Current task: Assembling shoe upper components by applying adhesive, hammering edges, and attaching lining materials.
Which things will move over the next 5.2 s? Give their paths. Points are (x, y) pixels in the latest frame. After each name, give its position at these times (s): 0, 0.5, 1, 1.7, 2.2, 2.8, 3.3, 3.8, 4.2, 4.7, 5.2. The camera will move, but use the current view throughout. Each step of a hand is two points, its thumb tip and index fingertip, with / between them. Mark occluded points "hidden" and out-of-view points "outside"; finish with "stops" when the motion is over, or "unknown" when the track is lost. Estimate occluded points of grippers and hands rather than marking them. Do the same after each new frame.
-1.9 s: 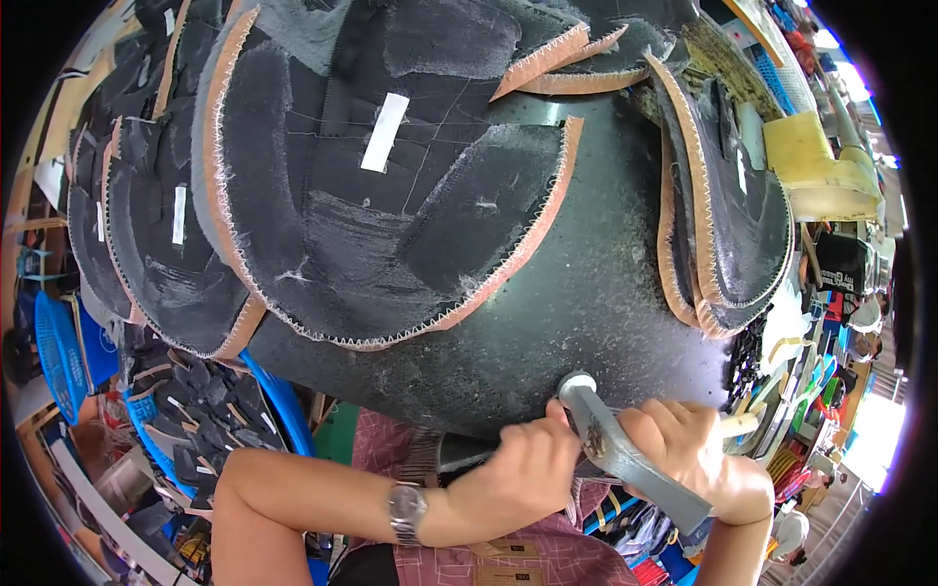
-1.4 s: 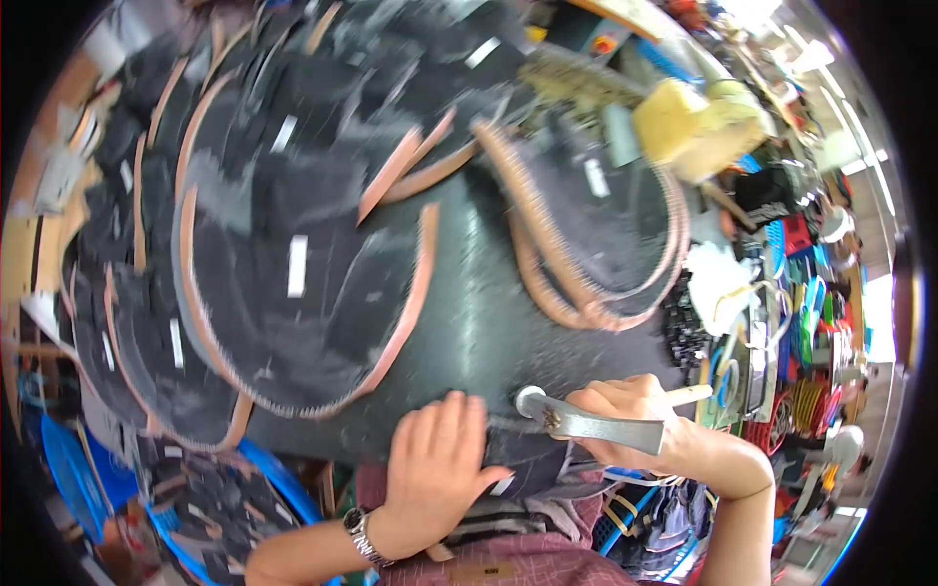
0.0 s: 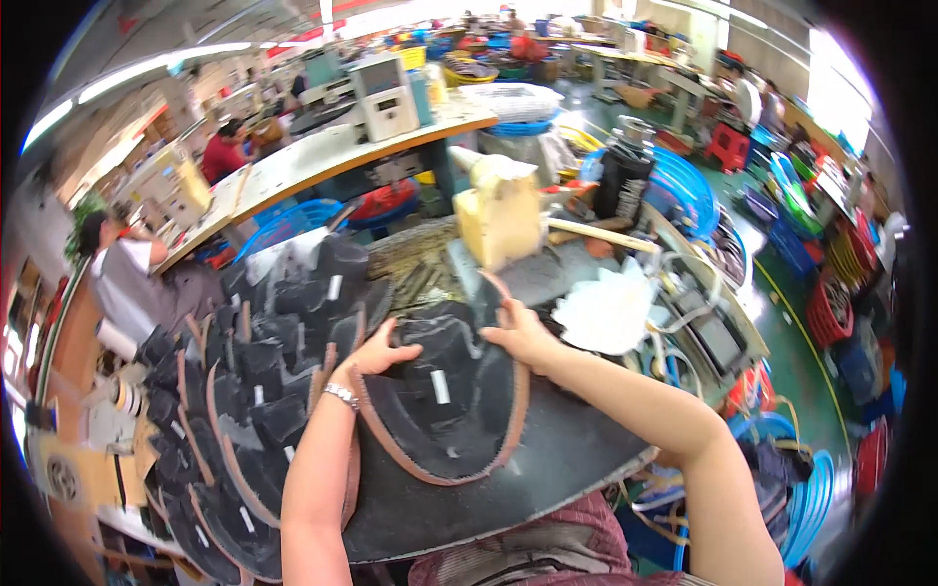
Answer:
black shoe upper with tan trim and fur lining: (441, 403) (416, 496) (453, 515) stops
black shoe upper with tan trim and fur lining: (437, 340) (412, 405) (443, 441) stops
black shoe upper with tan trim and fur lining: (440, 315) (419, 359) (446, 402) stops
long tape strip with tan backing: (682, 300) (682, 300) (693, 273) (681, 313) (692, 412) (796, 414) (747, 474) (830, 437) (833, 487) (657, 479) outside
left hand: (421, 350)/(394, 320) (398, 432)/(380, 342) (370, 428)/(324, 358) (605, 286)/(604, 271) (695, 411)/(687, 403) (758, 479)/(760, 471) (825, 418)/(823, 425) (784, 334)/(781, 334) (769, 501)/(786, 462) (444, 559)/(446, 564) outside
right hand: (482, 332)/(504, 300) (539, 428)/(540, 375) (699, 229)/(702, 232) (671, 402)/(686, 389) (703, 407)/(707, 401) (891, 303)/(888, 303) (739, 459)/(758, 415) unknown

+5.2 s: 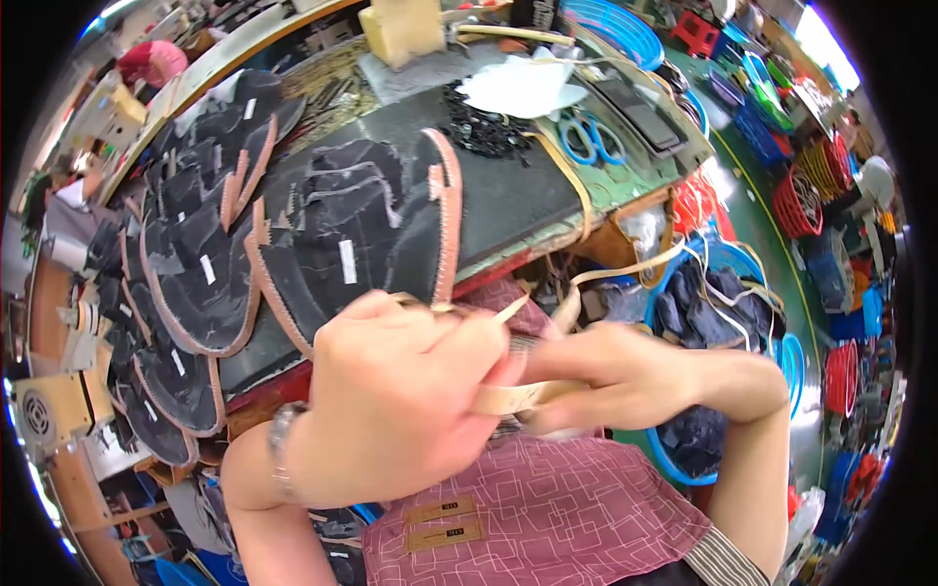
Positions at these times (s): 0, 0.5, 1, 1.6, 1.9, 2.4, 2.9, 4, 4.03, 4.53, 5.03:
black shoe upper with tan trim and fur lining: (352, 261) (352, 261) (352, 261) (352, 261) (352, 261) (352, 261) (352, 268) (373, 268) (373, 267) (362, 282) (362, 282)
black shoe upper with tan trim and fur lining: (346, 188) (346, 188) (346, 188) (346, 188) (346, 188) (346, 188) (346, 188) (346, 188) (346, 188) (346, 188) (347, 221)
long tape strip with tan backing: (513, 396) (450, 345) (291, 291) (366, 265) (361, 322) (604, 230) (448, 181) (429, 192) (428, 190) (442, 132) (422, 181)
left hand: (500, 362)/(466, 378) (365, 367)/(375, 336) (226, 345)/(211, 293) (327, 274)/(358, 267) (310, 345)/(318, 328) (325, 219)/(308, 186) (332, 239)/(335, 216) (382, 214)/(376, 206) (382, 213)/(376, 205) (330, 207)/(322, 162) (326, 217)/(332, 199)
right hand: (537, 438)/(513, 393) (582, 277)/(526, 248) (388, 282)/(380, 299) (427, 278)/(371, 240) (361, 259)/(383, 359) (683, 84)/(669, 88) (351, 225)/(342, 230) (445, 205)/(457, 180) (439, 204)/(450, 179) (493, 70)/(489, 63) (342, 201)/(340, 203)

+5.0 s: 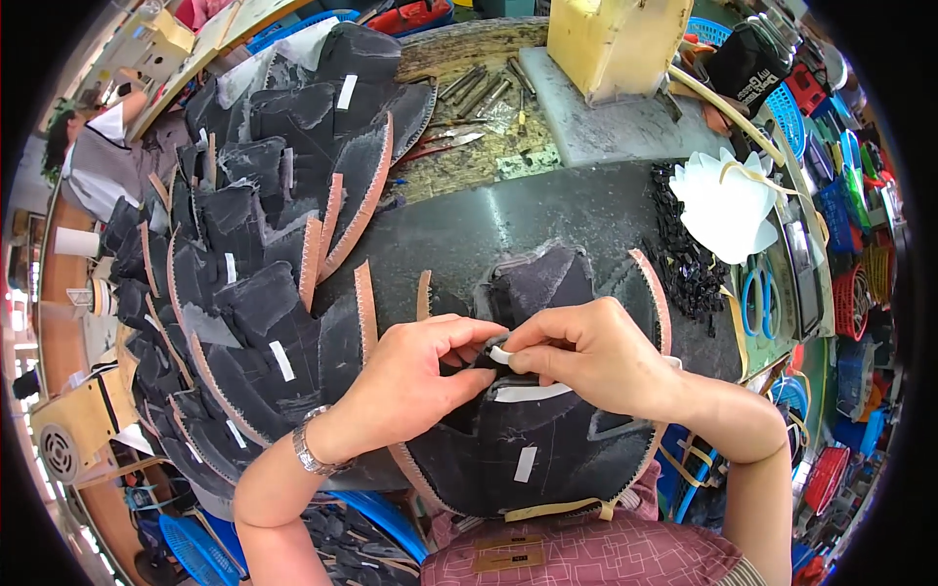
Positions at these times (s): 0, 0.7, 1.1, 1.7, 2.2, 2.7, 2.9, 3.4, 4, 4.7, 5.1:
black shoe upper with tan trim and fur lining: (513, 369) (550, 361) (563, 362) (530, 375) stops
black shoe upper with tan trim and fur lining: (542, 281) (542, 281) (542, 281) (542, 281) (525, 311) (533, 301) (522, 304) (531, 315) (540, 311) (561, 315) (547, 315)
long tape strip with tan backing: (645, 396) (611, 347) (621, 323) (752, 449) (669, 359) (665, 355) (664, 363) (653, 342) (633, 291) (620, 257) (698, 292)
left hand: (495, 376)/(499, 335) (535, 357)/(533, 323) (562, 348)/(557, 331) (499, 294)/(483, 248) (496, 308)/(499, 274) (498, 308)/(499, 271) (495, 307)/(495, 270) (496, 308)/(500, 271) (504, 283)/(498, 270) (559, 262)/(549, 249) (550, 304)/(560, 298)
right hand: (523, 360)/(512, 349) (628, 363)/(630, 341) (622, 365)/(644, 323) (850, 321)/(857, 309) (559, 307)/(577, 295) (596, 292)/(616, 280) (569, 327)/(586, 315) (536, 286)/(526, 281) (613, 283)/(606, 265) (599, 253)/(617, 217) (802, 279)/(808, 271)

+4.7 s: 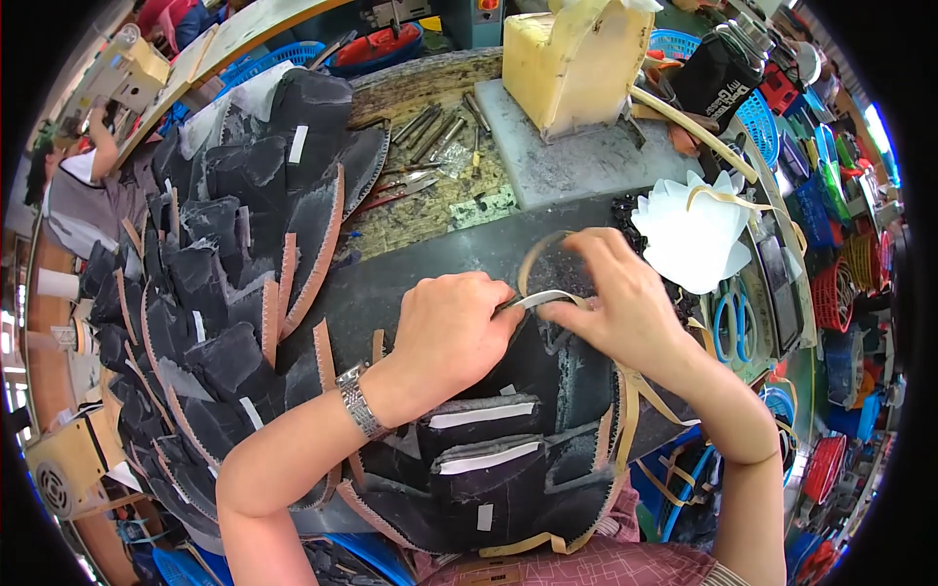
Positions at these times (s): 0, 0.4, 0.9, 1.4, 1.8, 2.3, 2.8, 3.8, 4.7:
black shoe upper with tan trim and fur lining: (487, 513) (487, 513) (487, 513) (487, 513) (487, 513) (487, 513) (487, 513) (300, 444) (302, 460)
black shoe upper with tan trim and fur lining: (484, 429) (484, 429) (484, 429) (484, 429) (484, 429) (484, 429) (484, 429) (250, 338) (287, 386)
black shoe upper with tan trim and fur lining: (525, 359) (507, 363) (509, 386) (509, 386) (509, 386) (509, 386) (509, 386) (268, 254) (257, 252)
long tape strip with tan backing: (579, 303) (663, 336) (633, 361) (624, 377) (580, 305) (597, 298) (596, 285) (610, 379) (740, 307)
left hand: (515, 313)/(506, 300) (499, 367)/(514, 354) (482, 345)/(444, 277) (479, 350)/(489, 311) (471, 332)/(471, 311) (522, 327)/(508, 311) (553, 318)/(548, 306) (242, 376)/(192, 263) (244, 435)/(206, 393)
right hand: (557, 301)/(576, 261) (774, 317)/(781, 309) (516, 306)/(504, 300) (496, 336)/(489, 336) (554, 349)/(546, 335) (604, 325)/(609, 304) (577, 347)/(592, 331) (695, 242)/(688, 218) (730, 473)/(727, 460)

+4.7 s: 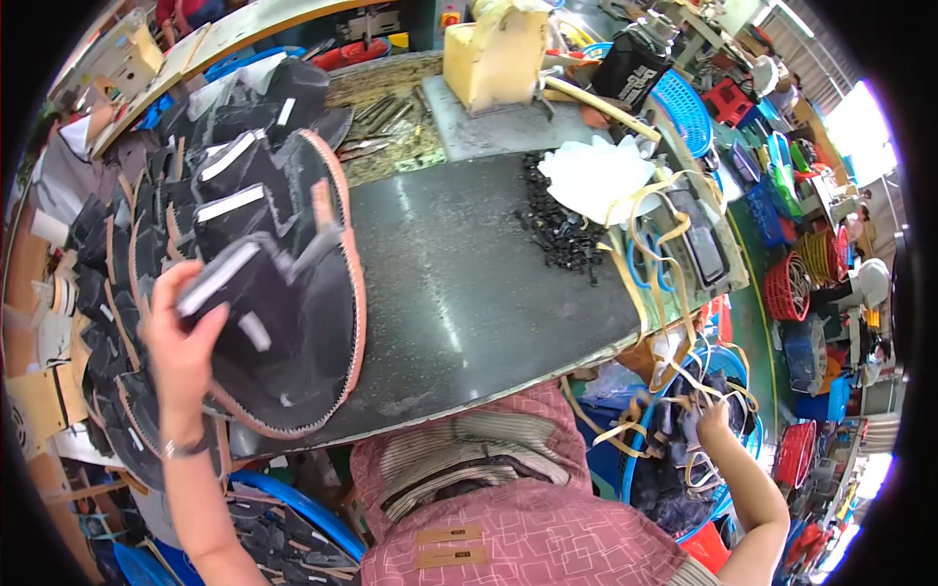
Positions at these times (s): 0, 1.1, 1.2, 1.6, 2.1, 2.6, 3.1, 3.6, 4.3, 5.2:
black shoe upper with tan trim and fur lining: (267, 334) (452, 328) (452, 328) (452, 328) (452, 328) (463, 350) (484, 359) (445, 396) (450, 365) (466, 396)
white half-moon toe stiffener: hidden hidden hidden (465, 386) (456, 390) (461, 407) (475, 412) hidden hidden hidden
left hand: (220, 306)/(198, 263) (442, 444)/(443, 402) (426, 411)/(419, 356) (415, 382)/(395, 323) (381, 350)/(370, 300) (419, 306)/(423, 275) (437, 345)/(441, 315) (403, 305)/(410, 290) (410, 333)/(429, 308) (479, 374)/(457, 311)

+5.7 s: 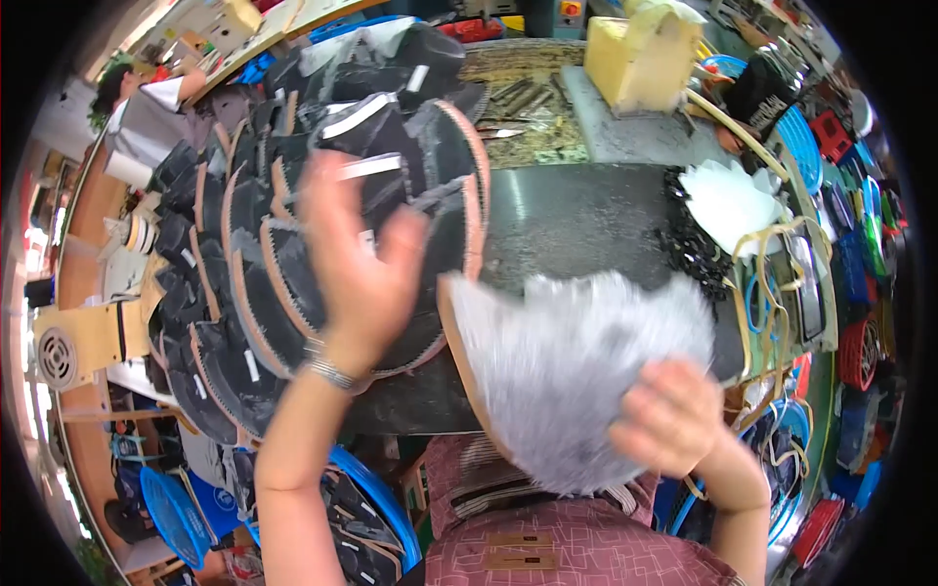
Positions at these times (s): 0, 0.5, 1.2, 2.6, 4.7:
black shoe upper with tan trim and fur lining: (572, 374) (539, 136) stops
black shoe upper with tan trim and fur lining: (396, 234) (390, 398) (565, 323) (565, 323) (576, 379)
white half-moon toe stiffener: hidden hidden (735, 210) (557, 389) (565, 453)
left hand: (418, 232)/(362, 173) (258, 316)/(233, 258) (703, 200)/(722, 172) (507, 364)/(505, 305) (534, 320)/(541, 292)
right hand: (610, 423)/(595, 419) (668, 186)/(666, 162) (739, 214)/(740, 208) (621, 368)/(622, 366) (603, 348)/(588, 329)

